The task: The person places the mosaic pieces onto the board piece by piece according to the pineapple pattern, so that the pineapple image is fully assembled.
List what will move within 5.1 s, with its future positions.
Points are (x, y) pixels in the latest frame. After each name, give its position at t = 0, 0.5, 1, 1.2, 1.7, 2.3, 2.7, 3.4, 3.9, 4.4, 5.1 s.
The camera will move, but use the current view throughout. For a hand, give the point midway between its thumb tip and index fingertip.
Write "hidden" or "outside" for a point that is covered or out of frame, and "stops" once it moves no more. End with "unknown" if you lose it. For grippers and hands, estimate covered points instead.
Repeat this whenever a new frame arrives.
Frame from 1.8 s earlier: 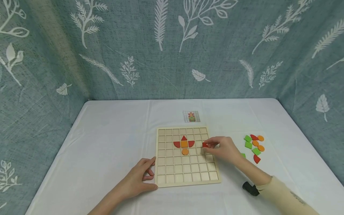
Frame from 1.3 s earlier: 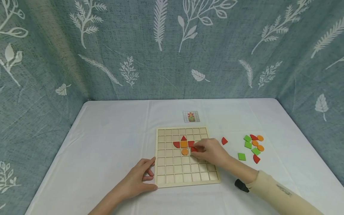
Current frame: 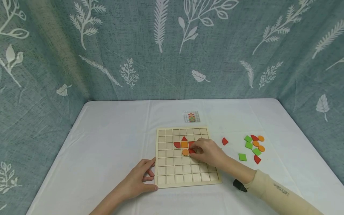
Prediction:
red quarter-circle tile: (225, 142) (225, 142) (225, 142) (225, 142) (225, 142) (225, 141) (225, 141) (200, 145) (185, 148) (179, 150) (178, 152)
right hand: (183, 152) (183, 151) (199, 142) (209, 139) (217, 139) (216, 141) (216, 141) (192, 145) (177, 148) (172, 150) (171, 151)

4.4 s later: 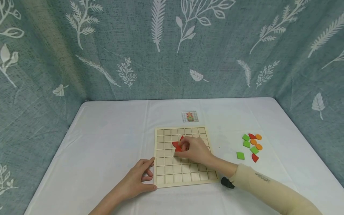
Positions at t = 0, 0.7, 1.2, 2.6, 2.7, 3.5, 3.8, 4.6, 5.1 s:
green square tile: (240, 155) (240, 155) (240, 155) (240, 155) (240, 155) (240, 155) (240, 155) (191, 159) (185, 159)
right hand: (171, 150) (169, 151) (170, 151) (215, 140) (218, 141) (232, 154) (231, 154) (185, 158) (179, 159)

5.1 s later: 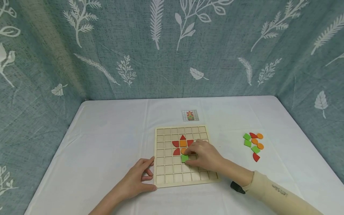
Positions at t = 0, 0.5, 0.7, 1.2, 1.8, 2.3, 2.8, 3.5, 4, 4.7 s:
orange round tile: (255, 142) (255, 142) (255, 142) (255, 142) (255, 142) (255, 140) (228, 140) (194, 157) stops
right hand: (178, 158) (185, 153) (196, 146) (231, 135) (247, 140) (246, 140) (220, 140) (187, 157) (186, 157) (192, 155)

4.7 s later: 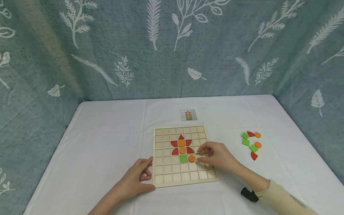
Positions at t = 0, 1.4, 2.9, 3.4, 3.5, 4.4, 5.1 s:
orange round tile: (257, 135) (257, 135) (216, 137) (186, 152) (182, 155) (175, 160) (175, 159)
right hand: (191, 155) (244, 131) (207, 136) (178, 151) (175, 154) (173, 158) (219, 140)

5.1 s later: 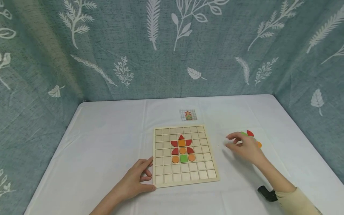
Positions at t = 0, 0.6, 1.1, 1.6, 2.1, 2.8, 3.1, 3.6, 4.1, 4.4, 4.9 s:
orange round tile: (259, 145) (259, 145) (258, 144) (258, 145) (236, 138) (189, 161) (185, 165) stops
right hand: (219, 140) (249, 143) (249, 145) (249, 145) (228, 139) (182, 161) (178, 164) (185, 162) (213, 148) (236, 142) (238, 142)

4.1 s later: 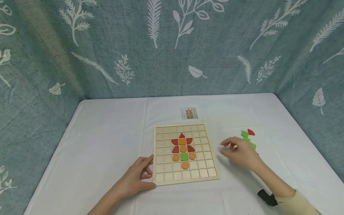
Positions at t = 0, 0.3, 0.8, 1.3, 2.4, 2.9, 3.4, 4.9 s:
green square tile: (247, 140) (247, 140) (247, 140) (246, 140) (203, 146) (195, 161) (194, 165) (194, 165)
right hand: (213, 147) (236, 141) (238, 141) (237, 140) (197, 147) (188, 160) (188, 163) (237, 134)

